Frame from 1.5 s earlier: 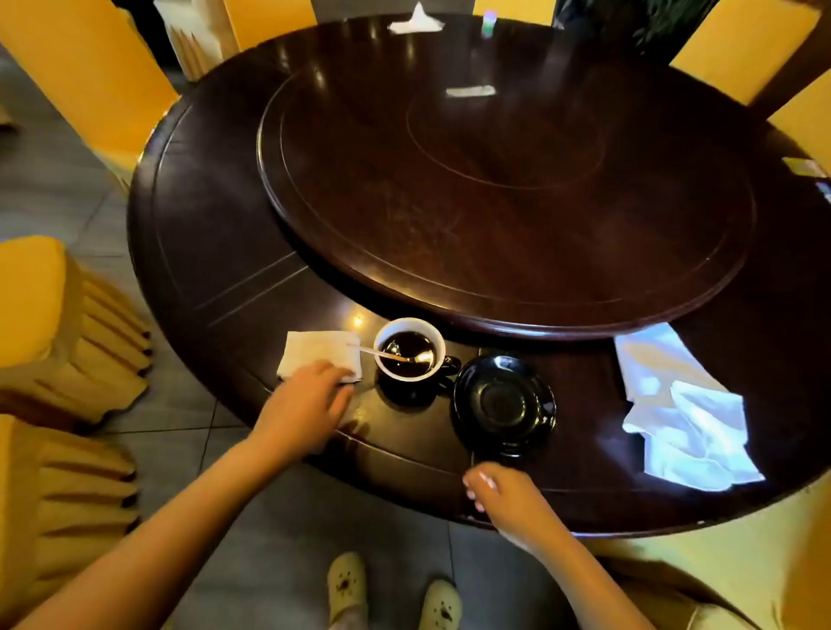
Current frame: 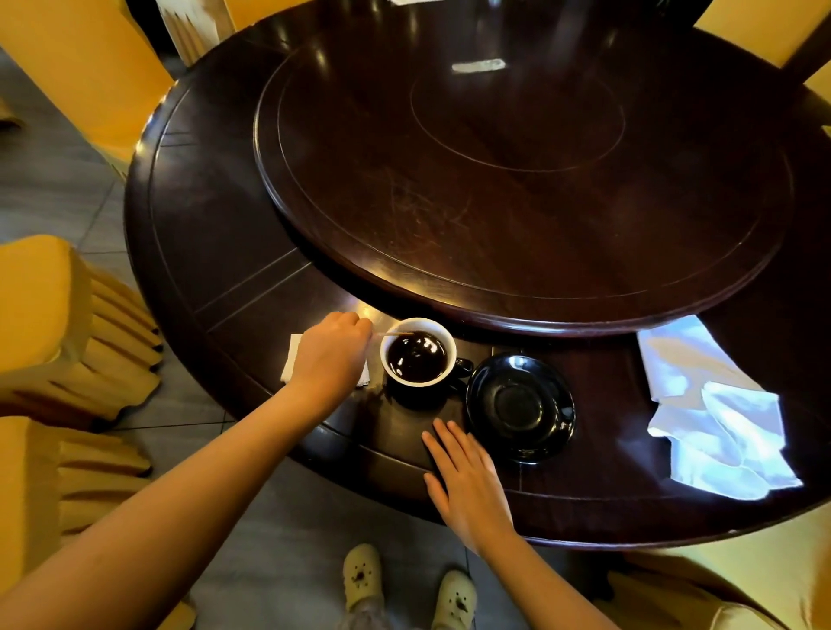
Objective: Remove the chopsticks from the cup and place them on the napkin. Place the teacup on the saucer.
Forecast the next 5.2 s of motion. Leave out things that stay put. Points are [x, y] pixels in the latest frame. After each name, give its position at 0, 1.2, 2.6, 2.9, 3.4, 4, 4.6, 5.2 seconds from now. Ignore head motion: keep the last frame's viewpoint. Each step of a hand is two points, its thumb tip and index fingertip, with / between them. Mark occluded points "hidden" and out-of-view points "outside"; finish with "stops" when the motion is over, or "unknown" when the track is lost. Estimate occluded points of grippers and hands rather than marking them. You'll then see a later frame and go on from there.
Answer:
wooden chopstick: [387, 334] [323, 377] [319, 394] stops
black teacup with white interior: [419, 357] [419, 357] [419, 357] [419, 357] [445, 352] [527, 386] [528, 398] [526, 397]
left hand: [363, 345]/[358, 345] [301, 403]/[304, 406] [390, 436]/[374, 415] [390, 435]/[372, 415] [394, 435]/[375, 411] [414, 449]/[381, 399] [458, 469]/[428, 432] [477, 477]/[436, 422]
right hand: [428, 475]/[431, 436] [429, 474]/[430, 435] [459, 377]/[464, 355] [454, 371]/[458, 362] [483, 370]/[477, 358] [569, 404]/[569, 404] [573, 420]/[565, 411] [581, 435]/[584, 410]

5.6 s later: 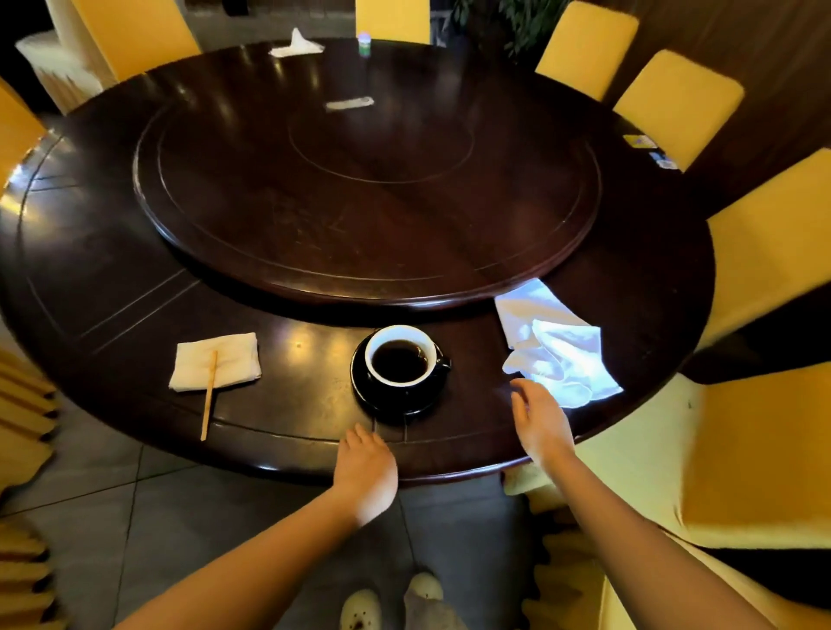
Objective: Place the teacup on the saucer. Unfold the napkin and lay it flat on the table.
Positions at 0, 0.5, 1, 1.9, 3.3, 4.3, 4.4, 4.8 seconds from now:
white cloth napkin: [556, 348] [551, 347] [563, 345] [651, 235] [572, 114] [562, 309] stops
left hand: [376, 461]/[367, 432] [534, 377]/[518, 340] [558, 344]/[542, 337] [578, 202]/[574, 221] [486, 108]/[472, 102] [536, 376]/[519, 379] [527, 371]/[502, 360] [524, 380]/[494, 362]
right hand: [515, 392]/[513, 383] [558, 336]/[564, 306] [576, 307]/[599, 323] [755, 125]/[761, 151] [682, 50]/[678, 75] [626, 347]/[615, 348] [562, 377]/[546, 374] [612, 335]/[609, 312]

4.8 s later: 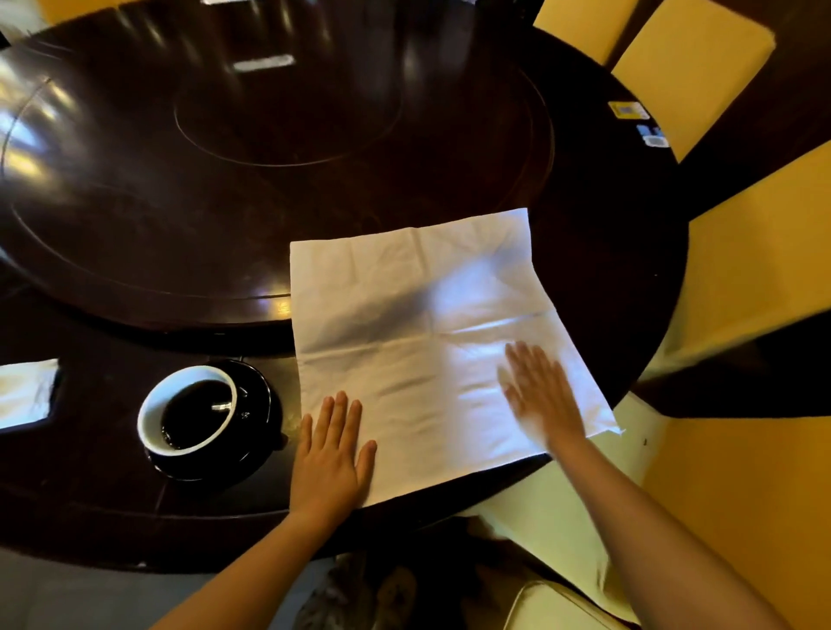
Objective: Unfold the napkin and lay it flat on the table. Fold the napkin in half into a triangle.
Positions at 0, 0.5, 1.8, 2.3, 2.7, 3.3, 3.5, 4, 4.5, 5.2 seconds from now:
white cloth napkin: [431, 344] [431, 344] [435, 335] [478, 346] [486, 360] [489, 390] [489, 393] [488, 398] [497, 389] [490, 401]
left hand: [369, 438]/[350, 406] [396, 291]/[382, 262] [345, 247]/[340, 246] [522, 357]/[521, 321] [500, 375]/[519, 360] [435, 409]/[423, 379] [412, 399]/[403, 371] [423, 399]/[405, 414] [413, 411]/[404, 419] [469, 374]/[462, 345]
right hand: [504, 381]/[515, 345] [406, 303]/[411, 278] [527, 342]/[538, 317] [516, 351]/[504, 361] [544, 398]/[533, 398] [606, 425]/[611, 424] [593, 428]/[604, 429] [609, 426]/[611, 431] [620, 438]/[618, 442] [599, 434]/[612, 421]

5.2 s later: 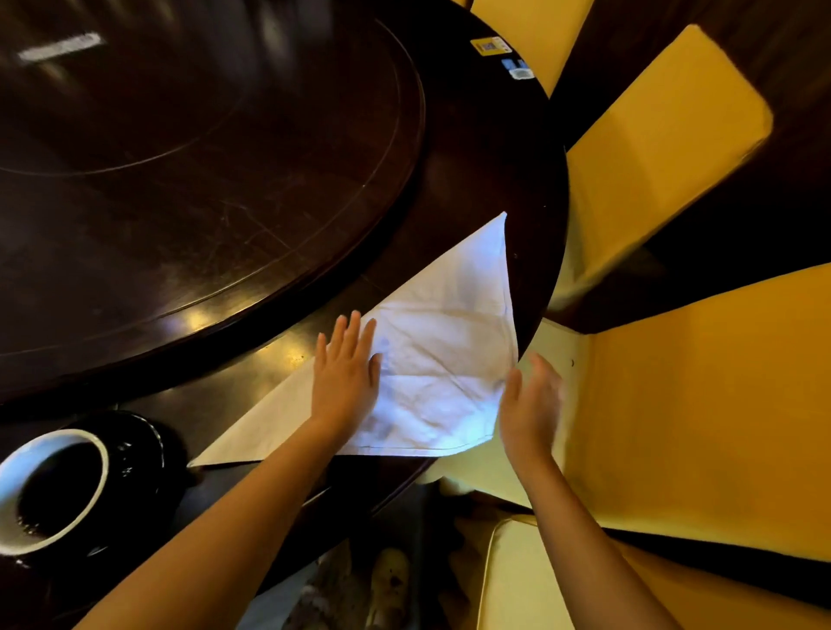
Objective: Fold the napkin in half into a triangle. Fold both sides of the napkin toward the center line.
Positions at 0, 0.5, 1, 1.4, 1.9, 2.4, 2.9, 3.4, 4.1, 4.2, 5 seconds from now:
white cloth napkin: [413, 370] [413, 370] [413, 370] [418, 349] [426, 350] [411, 363] [410, 374] [409, 369] [424, 348] [428, 343] [422, 350]
left hand: [380, 351]/[368, 322] [397, 365]/[374, 332] [393, 358]/[374, 325] [392, 326]/[387, 300] [427, 317]/[417, 283] [411, 319]/[396, 293] [429, 346]/[424, 323] [444, 354]/[436, 317] [475, 371]/[471, 325] [476, 358]/[467, 314] [420, 311]/[415, 285]
right hand: [517, 372]/[528, 356] [425, 299]/[430, 271] [462, 250]/[469, 226] [503, 270]/[511, 247] [543, 247]/[545, 245] [474, 397]/[474, 390] [482, 427]/[476, 425] [456, 453]/[471, 462] [527, 332]/[531, 333] [526, 328]/[531, 315] [434, 313]/[433, 282]

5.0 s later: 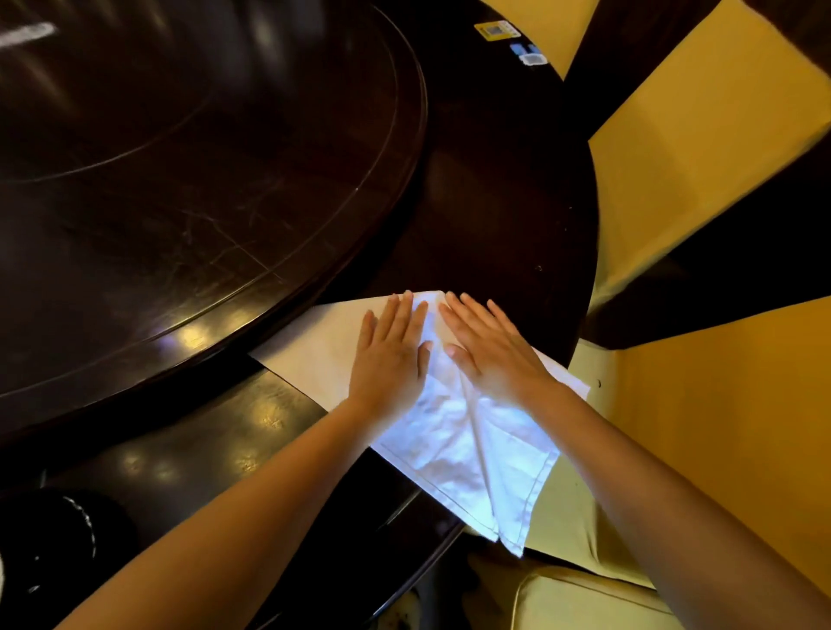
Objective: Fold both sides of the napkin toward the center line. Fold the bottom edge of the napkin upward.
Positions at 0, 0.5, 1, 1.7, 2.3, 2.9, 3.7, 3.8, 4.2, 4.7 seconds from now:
white cloth napkin: [435, 390] [435, 390] [443, 400] [441, 374] [431, 373] [431, 373] [435, 368] [435, 366] [457, 337] [463, 338]
left hand: [428, 341]/[421, 307] [438, 331]/[451, 302] [465, 352]/[473, 315] [413, 329]/[389, 304] [406, 337]/[399, 300] [377, 365]/[362, 319] [373, 360]/[380, 321] [375, 357]/[381, 323] [373, 343]/[379, 328] [376, 339]/[381, 331]
right hand: [446, 344]/[443, 302] [465, 439]/[460, 385] [516, 461]/[510, 457] [523, 268]/[531, 250] [530, 320]/[543, 289] [532, 296]/[542, 267] [370, 571]/[358, 567] [378, 500]/[382, 505] [550, 318]/[552, 336] [563, 295]/[564, 284]

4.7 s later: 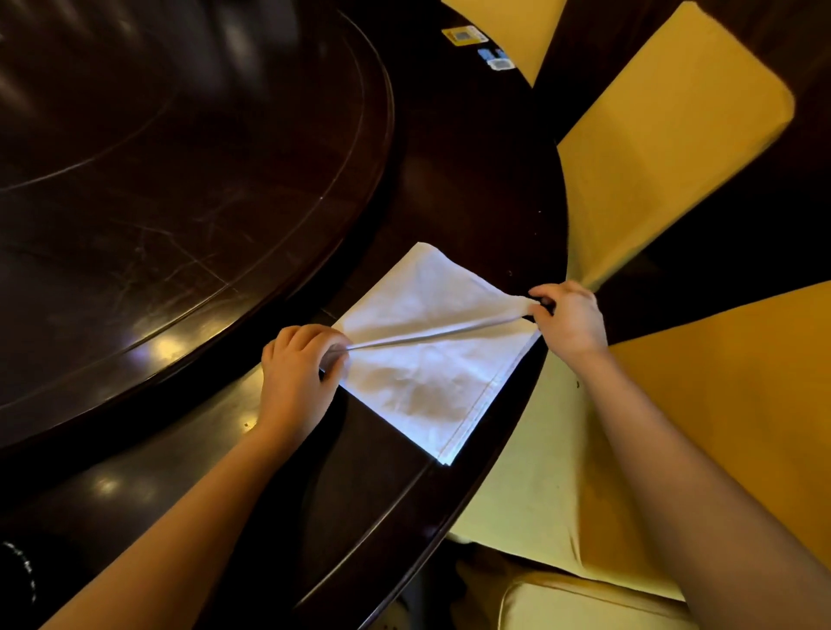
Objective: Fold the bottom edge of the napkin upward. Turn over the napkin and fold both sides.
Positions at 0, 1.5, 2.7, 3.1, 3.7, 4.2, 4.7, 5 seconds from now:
white cloth napkin: [435, 348] [419, 353] [429, 398] [438, 399] [437, 323] [407, 357] [403, 381] [401, 382]
left hand: [343, 354]/[349, 345] [371, 353]/[363, 308] [344, 371]/[327, 344] [335, 361]/[327, 373] [316, 286]/[330, 239] [273, 378]/[295, 365] [343, 360]/[336, 345] [361, 345]/[362, 340]
right hand: [533, 300]/[534, 289] [467, 326]/[482, 289] [540, 405]/[533, 394] [538, 388]/[538, 380] [555, 309]/[543, 282] [519, 378]/[509, 363] [453, 341]/[449, 333] [426, 331]/[425, 331]

